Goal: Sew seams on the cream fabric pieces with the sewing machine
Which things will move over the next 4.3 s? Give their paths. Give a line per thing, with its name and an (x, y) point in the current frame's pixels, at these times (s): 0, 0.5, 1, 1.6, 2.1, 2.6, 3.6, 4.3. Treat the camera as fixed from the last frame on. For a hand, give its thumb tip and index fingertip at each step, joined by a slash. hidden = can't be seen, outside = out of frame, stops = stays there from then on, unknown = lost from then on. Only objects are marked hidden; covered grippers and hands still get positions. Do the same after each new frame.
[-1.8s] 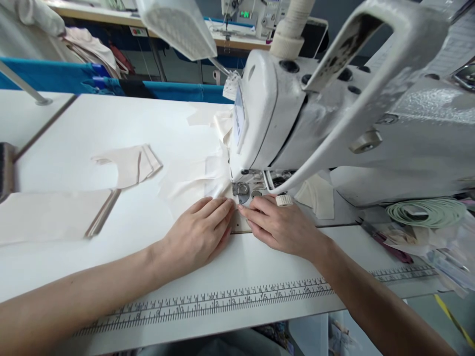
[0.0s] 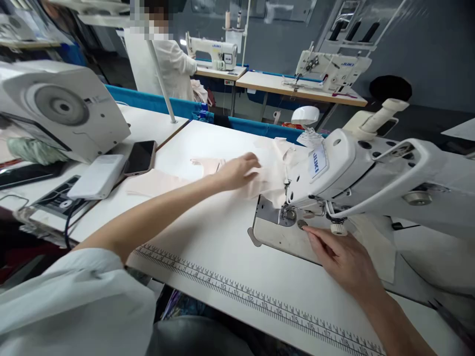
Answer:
small curved cream fabric piece: (209, 165) (210, 170) (244, 263) (267, 235) (270, 238) (272, 238) (273, 239) (269, 240)
long cream fabric piece: (154, 183) (154, 183) (154, 183) (154, 183) (154, 183) (174, 191) (174, 189) (208, 232)
left hand: (254, 172)/(258, 169) (209, 176)/(207, 178) (253, 230)/(249, 235) (261, 258)/(270, 256) (255, 270)/(261, 264) (175, 195)/(174, 194) (180, 199)/(176, 201) (225, 232)/(219, 223)
right hand: (312, 236)/(303, 230) (306, 238)/(299, 231) (303, 245)/(292, 243) (281, 248)/(273, 234) (281, 250)/(277, 232) (288, 249)/(281, 234) (294, 251)/(283, 235) (294, 255)/(274, 241)

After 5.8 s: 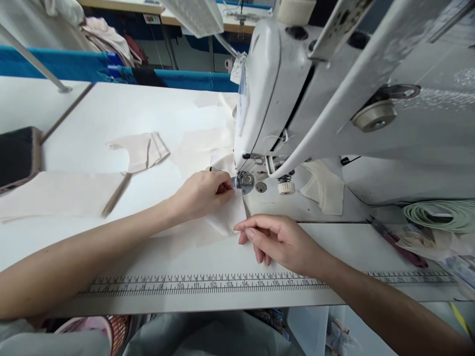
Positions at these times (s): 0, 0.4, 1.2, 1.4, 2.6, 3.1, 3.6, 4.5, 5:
left hand: (229, 190)/(227, 195) (231, 189)/(226, 194) (230, 188)/(227, 193) (230, 189)/(228, 193) (195, 225)/(198, 225) (202, 229)/(207, 227) (208, 244)/(215, 243) (218, 201)/(226, 195) (219, 205)/(225, 199)
right hand: (243, 232)/(234, 233) (244, 229)/(235, 233) (251, 207)/(243, 195) (247, 208)/(240, 193) (248, 207)/(237, 195) stops

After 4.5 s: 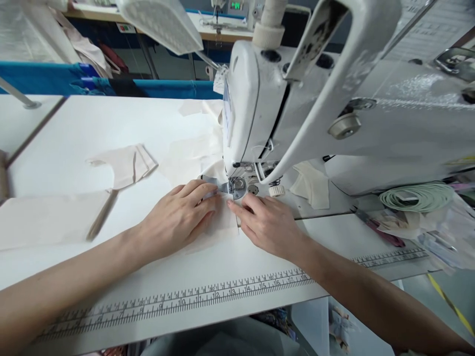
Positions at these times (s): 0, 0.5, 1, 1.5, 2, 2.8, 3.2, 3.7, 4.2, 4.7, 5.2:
small curved cream fabric piece: (226, 214) (227, 214) (230, 201) (230, 201) (230, 201) (230, 201) (230, 201) (230, 201) (230, 201) hidden hidden
long cream fabric piece: (200, 222) (202, 222) (198, 210) stops
sheer curved cream fabric piece: (311, 183) (311, 183) (311, 183) (311, 183) (316, 179) (319, 177) (322, 180) (376, 193) (342, 286) (223, 244) (223, 219)
left hand: (212, 209)/(220, 202) (214, 213)/(219, 206) (249, 249)/(264, 229) (315, 208)/(315, 206) (324, 202)/(321, 209) (330, 198)/(327, 204) (323, 200)/(321, 207) (328, 193)/(323, 186) (378, 323)/(357, 279) (224, 249)/(214, 260) (221, 200)/(218, 207)
right hand: (243, 212)/(229, 203) (242, 213)/(229, 202) (329, 199)/(327, 195) (330, 200)/(328, 200) (336, 198)/(330, 204) (342, 195)/(335, 201) (361, 184)/(346, 186) (428, 194)/(411, 184) (355, 268)/(339, 259) (237, 304)/(221, 298) (233, 242)/(221, 243)

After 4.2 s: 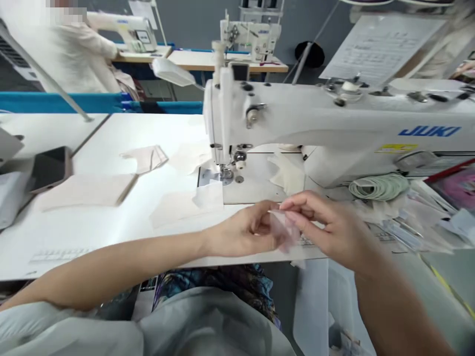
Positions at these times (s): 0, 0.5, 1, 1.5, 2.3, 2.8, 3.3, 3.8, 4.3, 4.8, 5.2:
long cream fabric piece: (186, 206) (186, 206) (186, 206) (186, 206) (195, 199) (194, 200) (191, 196) (190, 193) (192, 190) stops
sheer curved cream fabric piece: (286, 232) (206, 206) (210, 195) (213, 193) (214, 195) (214, 197) (214, 196) (216, 193) (218, 192) stops
left hand: (289, 235)/(289, 220) (204, 203)/(198, 214) (209, 180)/(207, 186) (211, 178)/(211, 181) (212, 178)/(212, 181) (209, 178)/(211, 178) (214, 203)/(217, 187) (215, 199)/(218, 183) (217, 197)/(218, 180) stops
right hand: (286, 211)/(280, 208) (207, 233)/(199, 234) (212, 204)/(205, 208) (216, 203)/(210, 207) (225, 193)/(221, 187) (222, 197)/(220, 190) (221, 197)/(219, 189) (222, 191)/(220, 183) (223, 189)/(221, 180) (223, 187)/(222, 179) (229, 181)/(230, 177)

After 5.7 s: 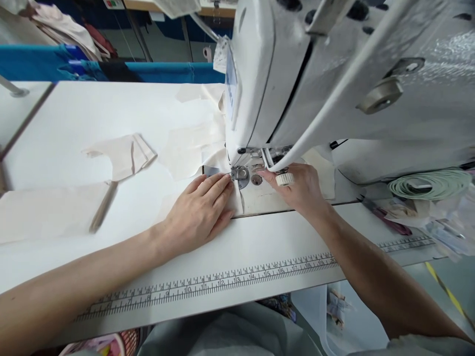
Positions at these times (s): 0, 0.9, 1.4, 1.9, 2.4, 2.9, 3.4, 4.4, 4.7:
left hand: (232, 210)/(235, 186) (228, 210)/(229, 210) (231, 216)/(238, 213) (230, 216)/(235, 214) (226, 217)/(235, 213) (231, 218)/(236, 213) (233, 215)/(239, 206) (232, 217)/(240, 212) (234, 217)/(242, 213)
right hand: (262, 169)/(267, 178) (250, 216)/(248, 214) (254, 216)/(249, 217) (261, 219)/(257, 221) (260, 223)/(253, 222) (256, 221)/(248, 213) (252, 225)/(243, 210) (255, 225)/(248, 219) (255, 223)/(248, 219)

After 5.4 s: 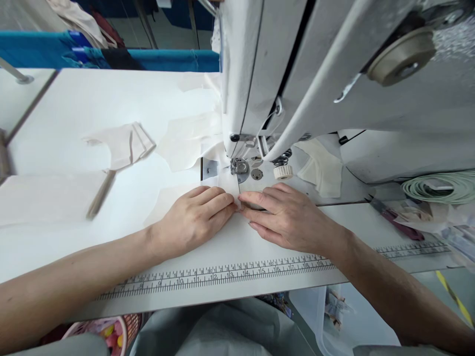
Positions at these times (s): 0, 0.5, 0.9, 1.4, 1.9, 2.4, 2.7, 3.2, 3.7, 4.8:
long cream fabric piece: (193, 197) (194, 198) (194, 198) (192, 198) (192, 192) (190, 186) (191, 183) (192, 184) (191, 184) (189, 177)
sheer curved cream fabric piece: (230, 187) (231, 187) (231, 188) (229, 186) (228, 181) (224, 174) (225, 172) (226, 173) (225, 173) (219, 165)
left hand: (231, 212)/(238, 208) (232, 211)/(239, 207) (230, 212)/(237, 208) (230, 212)/(235, 209) (230, 204)/(235, 200) (227, 194)/(233, 190) (225, 195)/(234, 192) (226, 197)/(232, 195) (227, 198)/(233, 194) (228, 204)/(234, 188)
right hand: (253, 219)/(239, 211) (252, 221)/(242, 215) (254, 218)/(243, 214) (252, 220)/(240, 211) (249, 214)/(236, 203) (249, 204)/(235, 194) (252, 204)/(238, 196) (253, 207)/(241, 201) (254, 206)/(241, 198) (252, 195)/(237, 185)

